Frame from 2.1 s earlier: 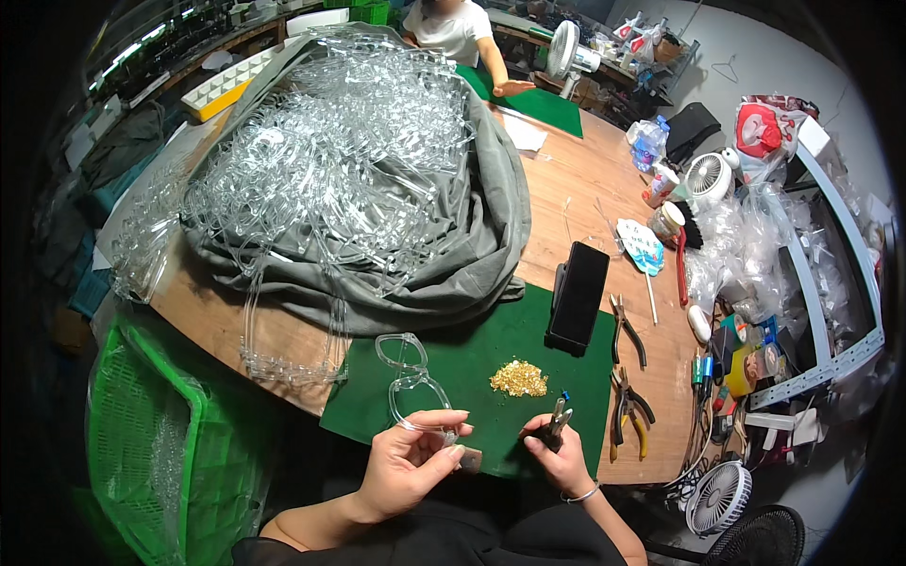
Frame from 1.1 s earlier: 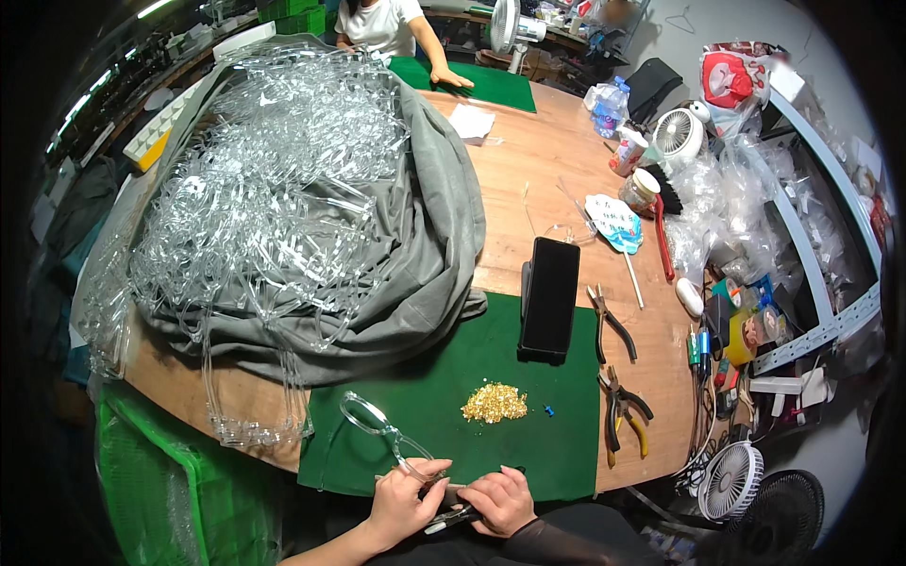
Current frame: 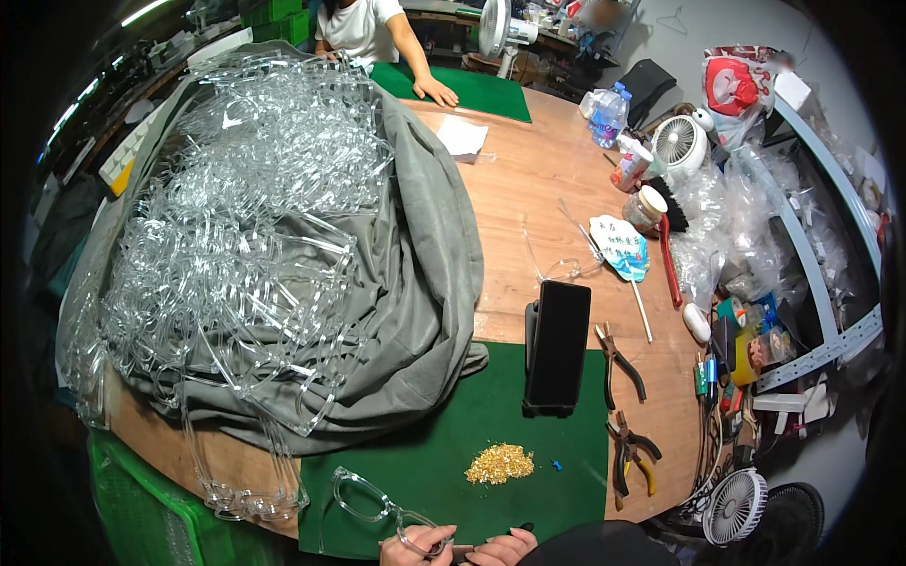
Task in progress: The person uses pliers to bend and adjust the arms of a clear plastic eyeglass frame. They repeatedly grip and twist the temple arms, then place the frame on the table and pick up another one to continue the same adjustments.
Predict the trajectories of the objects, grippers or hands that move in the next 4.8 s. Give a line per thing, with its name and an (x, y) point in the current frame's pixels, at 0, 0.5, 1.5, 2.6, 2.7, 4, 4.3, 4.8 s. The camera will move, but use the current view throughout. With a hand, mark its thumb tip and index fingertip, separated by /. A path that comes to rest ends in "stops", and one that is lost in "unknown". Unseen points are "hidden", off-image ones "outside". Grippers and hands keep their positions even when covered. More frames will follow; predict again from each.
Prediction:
clear plastic eyeglass frame: (392, 508) (392, 513) (388, 513) (385, 492) (383, 498) outside (366, 563) outside
black-handled pliers with white jaws: hidden hidden (460, 555) (490, 561) (503, 558) (492, 480) (487, 491) outside
left hand: (453, 542)/(453, 524) (446, 548)/(454, 532) (443, 545)/(446, 525) (441, 532)/(446, 518) (441, 536)/(447, 524) outside/(418, 558) outside/(409, 555) outside/(442, 559)
right hand: (467, 554)/(467, 544) (472, 554)/(469, 542) (472, 556)/(465, 542) (483, 562)/(475, 544) (496, 559)/(490, 541) (499, 495)/(502, 486) (491, 503)/(496, 494) outside

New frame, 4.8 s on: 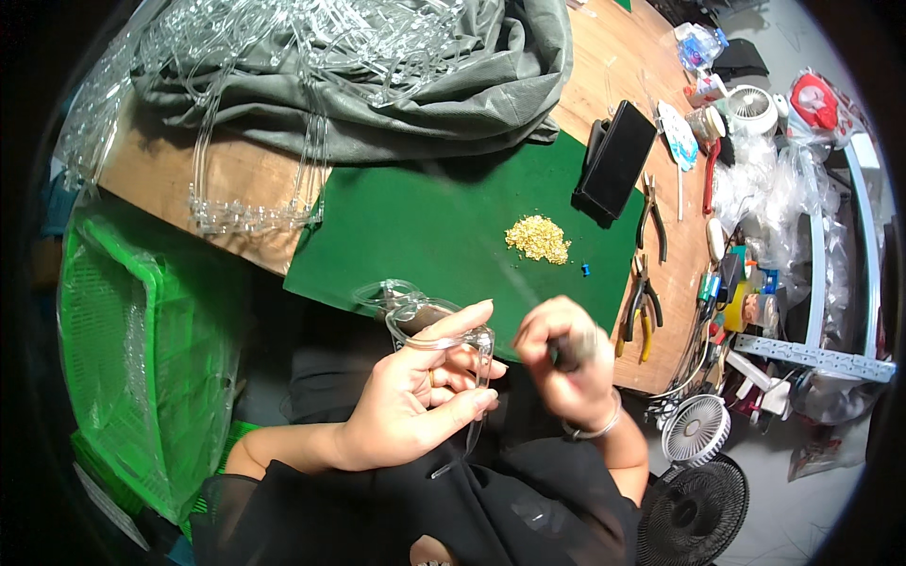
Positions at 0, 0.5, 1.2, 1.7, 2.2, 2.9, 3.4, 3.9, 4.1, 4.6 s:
clear plastic eyeglass frame: (408, 308) (423, 322) (425, 332) (426, 332) (432, 334) (428, 332) (432, 335) stops
black-handled pliers with white jaws: (569, 351) (568, 412) (567, 423) (573, 413) (574, 417) (554, 429) (561, 424) (559, 427) stops
left hand: (486, 405)/(482, 305) (490, 428)/(496, 333) (492, 436)/(502, 340) (492, 437)/(500, 339) (495, 441)/(506, 342) (487, 444)/(499, 348) stops
right hand: (514, 339)/(521, 337) (488, 394)/(503, 386) (488, 406)/(505, 396) (491, 408)/(506, 391) (492, 409)/(508, 394) (486, 409)/(499, 397) stops

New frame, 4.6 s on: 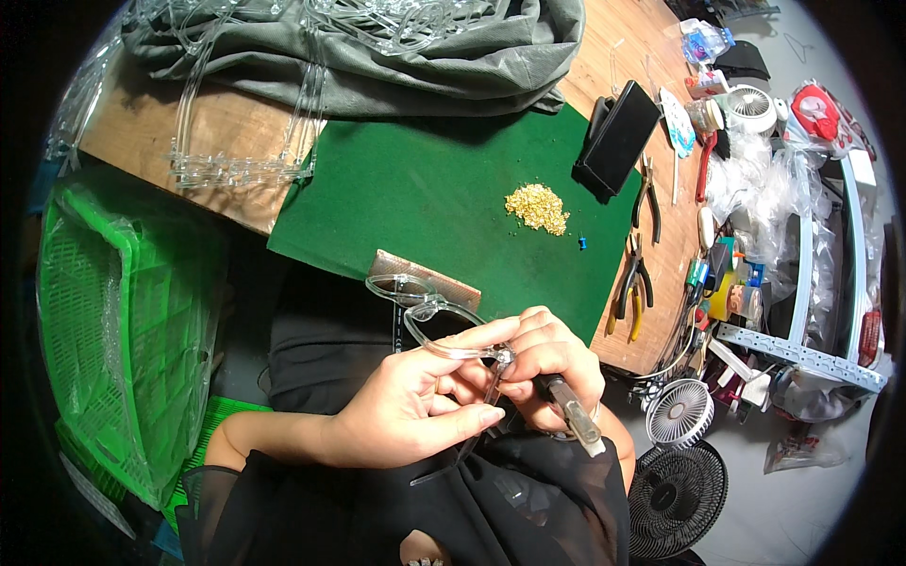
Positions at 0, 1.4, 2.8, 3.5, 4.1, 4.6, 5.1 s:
clear plastic eyeglass frame: (428, 304) (416, 301) (426, 287) (458, 144) (445, 110) (431, 136) (443, 123)
black-handled pliers with white jaws: (569, 405) (511, 380) (553, 296) (542, 270) (551, 273) stops
left hand: (485, 424)/(505, 320) (465, 416)/(484, 328) (476, 380)/(481, 282) (533, 308)/(554, 262) (529, 169)/(546, 136) (508, 175)/(516, 152) (507, 187)/(515, 162)
right hand: (490, 387)/(505, 371) (501, 393)/(508, 364) (519, 310)/(528, 300) (534, 283)/(557, 265) outside outside outside

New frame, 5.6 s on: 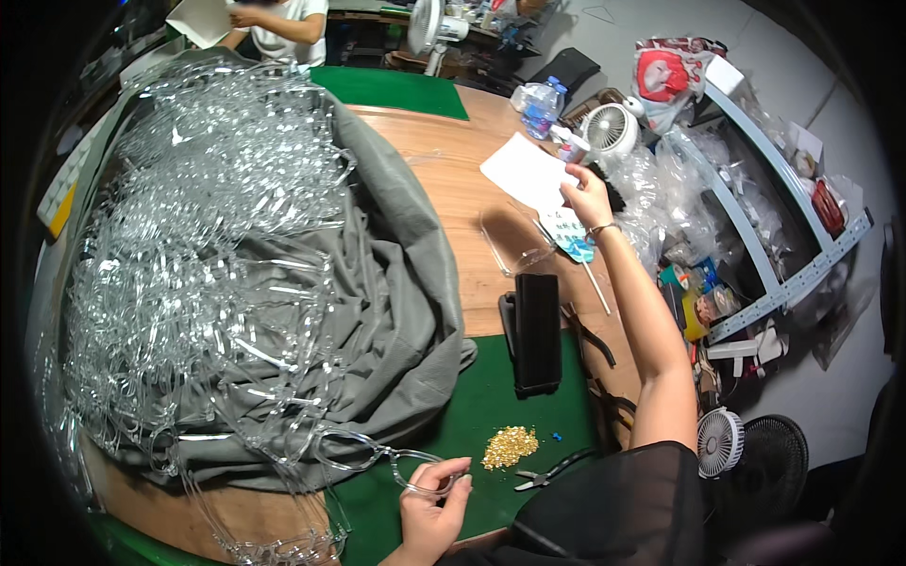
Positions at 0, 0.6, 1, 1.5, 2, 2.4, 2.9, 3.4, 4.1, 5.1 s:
clear plastic eyeglass frame: (386, 451) (371, 452) (365, 449) (370, 446) (365, 452) (364, 449) (369, 449) (363, 456) outside outside
white paper slip: (527, 173) (527, 229) (599, 249) (599, 249) (599, 249) (599, 249) (535, 236) (508, 228) stops
clear plastic eyeglass frame: (527, 259) (527, 259) (576, 225) (559, 206) (537, 212) (516, 262) (516, 262) (516, 262) hidden hidden
left hand: (467, 480)/(464, 461) (451, 471)/(443, 454) (450, 466)/(440, 448) (450, 465)/(443, 446) (445, 470)/(435, 451) (446, 465)/(436, 446) (447, 465)/(439, 445) (451, 475)/(436, 442) outside outside/(491, 555)
right hand: (560, 184)/(564, 168) (548, 251)/(543, 239) (608, 203)/(603, 201) (596, 177)/(589, 161) (568, 179)/(561, 167) (571, 260)/(578, 244) (531, 264)/(532, 254) (584, 382)/(586, 357) (696, 471)/(610, 485) (550, 477)/(560, 466)

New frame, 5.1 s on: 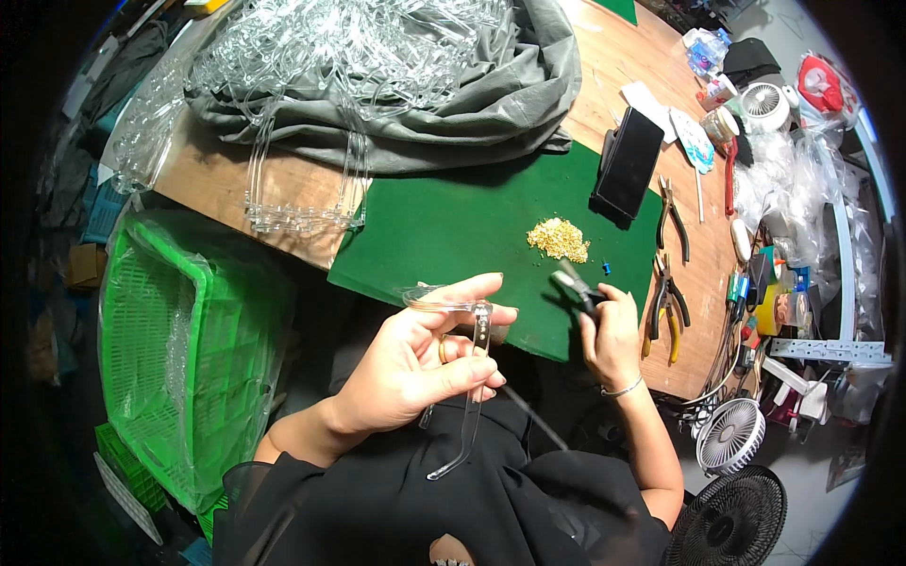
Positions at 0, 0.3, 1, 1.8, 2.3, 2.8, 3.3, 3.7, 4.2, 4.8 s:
clear plastic eyeglass frame: (432, 299) (436, 266) (461, 221) (493, 225) (509, 245) (513, 249) (512, 249) (512, 252) (509, 250) (499, 257)
black-handled pliers with white jaws: (582, 291) (591, 288) (566, 263) (598, 276) (555, 357) (562, 354) (562, 353) (557, 373) (550, 358) (531, 352)
left hand: (486, 366)/(490, 277) (490, 357)/(505, 287) (469, 313)/(405, 211) (508, 340)/(465, 225) (507, 363)/(473, 252) (515, 367)/(477, 252) (509, 369)/(477, 254) (509, 368)/(477, 252) (505, 369)/(471, 248) (488, 371)/(455, 244)
right hand: (584, 319)/(599, 309) (565, 322)/(594, 271) (557, 279)/(563, 271) (540, 313)/(549, 302) (504, 358)/(523, 343) (509, 364)/(524, 350) (502, 366)/(520, 351) (500, 370)/(520, 353) (497, 371)/(514, 347) (549, 381)/(533, 339)

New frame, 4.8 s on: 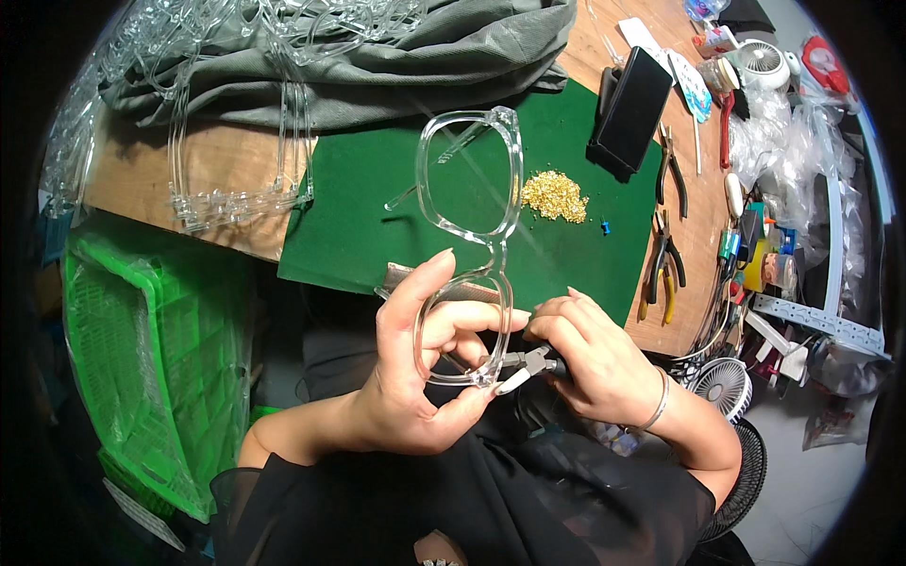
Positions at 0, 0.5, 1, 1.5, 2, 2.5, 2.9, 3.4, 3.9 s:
clear plastic eyeglass frame: (495, 250) (552, 317) (558, 352) (532, 329) (447, 235) (468, 223) (495, 217) (510, 229) (518, 234)
black-handled pliers with white jaws: (537, 362) (531, 385) (531, 378) (532, 371) (557, 299) (532, 217) (604, 334) (599, 396) (595, 388)
left hand: (486, 384)/(437, 246) (514, 409)/(525, 333) (515, 390)/(541, 366) (514, 397)/(516, 331) (489, 396)/(389, 243) (489, 357)/(423, 221) (506, 357)/(445, 224) (506, 372)/(462, 241) (510, 378)/(473, 244)
right hand: (549, 373)/(533, 332) (551, 357)/(539, 332) (551, 345)/(547, 328) (543, 345)/(532, 321) (553, 313)/(559, 278) (532, 238)/(543, 226) (538, 323)/(545, 315) (503, 367)/(522, 353) (504, 374)/(519, 359)

